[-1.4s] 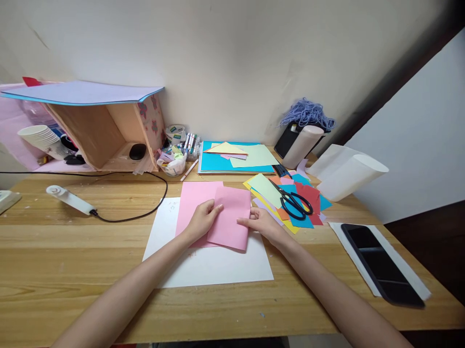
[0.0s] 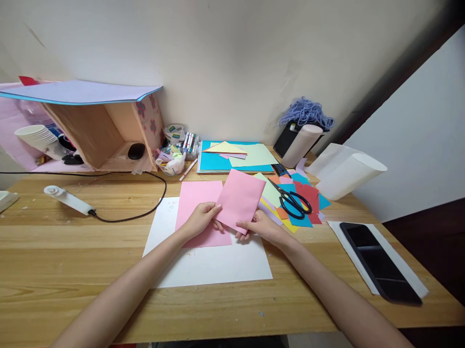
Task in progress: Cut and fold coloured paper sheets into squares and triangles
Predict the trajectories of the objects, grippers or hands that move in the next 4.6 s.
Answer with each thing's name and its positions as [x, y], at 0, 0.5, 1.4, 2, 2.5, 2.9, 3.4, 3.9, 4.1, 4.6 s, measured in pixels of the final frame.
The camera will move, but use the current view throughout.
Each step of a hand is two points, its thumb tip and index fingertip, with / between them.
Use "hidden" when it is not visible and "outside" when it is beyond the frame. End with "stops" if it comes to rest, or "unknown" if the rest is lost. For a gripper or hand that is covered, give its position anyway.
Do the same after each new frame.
pink paper sheet: [240, 201] [238, 196] [249, 202] [248, 204] [245, 194] [241, 191] [248, 193] [239, 192] [241, 197] [244, 199]
left hand: [224, 206]/[222, 216] [223, 206]/[220, 212] [224, 209]/[220, 215] [225, 211]/[218, 217] [218, 199]/[215, 201] [233, 214]/[232, 217] [236, 216]/[232, 222] [227, 211]/[226, 217] [228, 214]/[224, 217] [228, 216]/[226, 222]
right hand: [236, 223]/[234, 228] [236, 219]/[233, 227] [245, 207]/[242, 208] [254, 198]/[254, 203] [260, 192]/[257, 196] [253, 200]/[248, 202] [239, 216]/[238, 218] [268, 195]/[266, 198] [260, 198]/[257, 200] [248, 211]/[248, 214]

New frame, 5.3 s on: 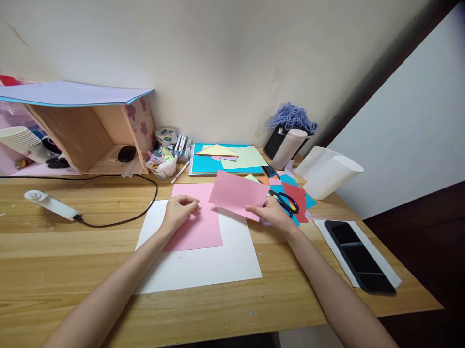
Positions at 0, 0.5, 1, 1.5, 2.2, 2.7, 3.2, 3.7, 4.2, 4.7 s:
pink paper sheet: [238, 195] [259, 192] stops
pink paper sheet: [195, 220] [193, 216] [198, 209] [217, 193] [225, 203] [213, 210] [214, 212] [214, 213] [226, 221] [225, 220]
left hand: [199, 202]/[199, 203] [186, 198]/[170, 183] [184, 188]/[187, 194] [190, 193]/[194, 188] [205, 208]/[205, 206] [206, 205]/[212, 202] [207, 205]/[212, 204] [208, 206]/[213, 205] [215, 209]/[221, 211] [219, 213]/[225, 210]
right hand: [247, 207]/[255, 214] [273, 190]/[285, 180] [243, 205]/[239, 204] [238, 208]/[232, 204] [260, 195]/[242, 192] [232, 227]/[213, 211] [226, 231]/[209, 216] [223, 235]/[207, 218] [234, 211]/[228, 207] [234, 212]/[229, 210]

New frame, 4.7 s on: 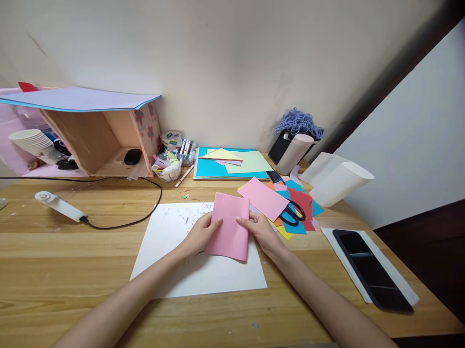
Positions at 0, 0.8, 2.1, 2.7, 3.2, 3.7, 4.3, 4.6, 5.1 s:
pink paper sheet: [230, 225] [229, 225] [224, 208] [223, 205] [228, 212] [228, 216] [226, 217] [227, 218] [223, 214]
left hand: [224, 218]/[229, 215] [226, 219]/[230, 216] [223, 218]/[223, 218] [221, 216]/[217, 218] [221, 222]/[219, 224] [220, 219]/[218, 225] [219, 222]/[212, 229] [218, 222]/[212, 230] [214, 212]/[209, 217]
right hand: [239, 218]/[233, 215] [238, 218]/[234, 213] [233, 228]/[231, 229] [232, 228]/[230, 235] [236, 220]/[235, 224] [236, 219]/[236, 221] [241, 212]/[239, 213] [245, 209]/[244, 213] [244, 211]/[245, 214]

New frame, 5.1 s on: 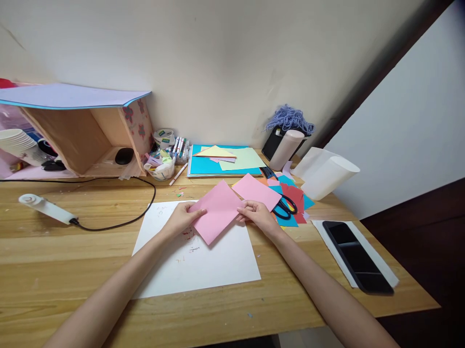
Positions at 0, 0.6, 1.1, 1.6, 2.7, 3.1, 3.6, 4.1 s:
pink paper sheet: [217, 211] [220, 198] [219, 196] [234, 211] [251, 233] [249, 232] stops
left hand: [208, 209]/[204, 214] [221, 218]/[220, 219] [220, 216]/[218, 221] [230, 231]/[226, 236] [252, 256]/[237, 260] [248, 254]/[235, 259] [248, 255]/[234, 258] [245, 253]/[232, 257]
right hand: [237, 207]/[239, 210] [228, 216]/[225, 216] [236, 211]/[235, 212] [310, 221]/[325, 212] [408, 291]/[388, 275] [401, 288]/[384, 272] [404, 289]/[388, 274] [408, 291]/[389, 274]

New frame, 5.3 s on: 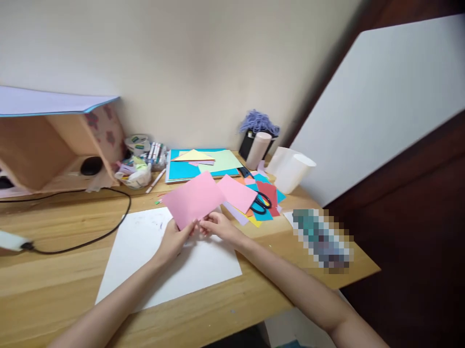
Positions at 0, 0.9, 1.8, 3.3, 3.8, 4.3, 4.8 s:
pink paper sheet: [193, 199] [192, 199] [203, 208] [211, 222] [201, 228] [201, 223] [198, 233]
left hand: [198, 220]/[196, 229] [190, 216]/[187, 226] [185, 224]/[181, 229] [200, 219]/[212, 224] [188, 218]/[182, 210] [169, 219]/[172, 203] [185, 222]/[189, 217]
right hand: [198, 223]/[200, 226] [219, 206]/[222, 209] [213, 218]/[214, 217] [210, 227]/[225, 225] [210, 220]/[226, 230] [223, 207]/[229, 213] [222, 211]/[231, 217]

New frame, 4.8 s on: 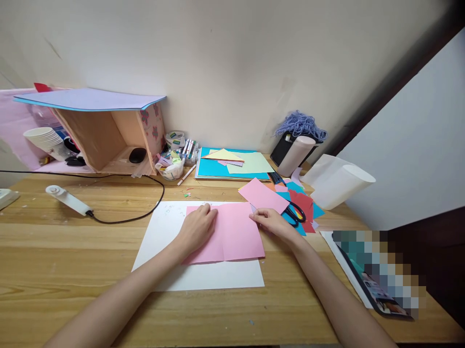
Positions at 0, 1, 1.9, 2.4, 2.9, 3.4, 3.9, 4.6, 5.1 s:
pink paper sheet: [263, 197] [263, 197] [263, 197] [263, 197] [263, 197] [264, 198] [260, 206] [233, 223] [226, 224]
pink paper sheet: [223, 232] [225, 232] [226, 223] [228, 225] [220, 219] [217, 219] [206, 219] [200, 217] [200, 217]
left hand: [212, 219]/[215, 214] [214, 219]/[219, 208] [223, 230]/[222, 206] [222, 228]/[222, 206] [218, 230]/[230, 216] [223, 245]/[234, 217] [217, 225]/[225, 215] [223, 215]/[237, 219] [203, 215]/[201, 201]
right hand: [250, 215]/[259, 223] [251, 223]/[260, 232] [251, 225]/[256, 232] [260, 238]/[265, 241] [241, 218]/[241, 224] [278, 203]/[283, 200] [281, 208]/[276, 207] [236, 231]/[246, 232] [255, 234]/[252, 236]

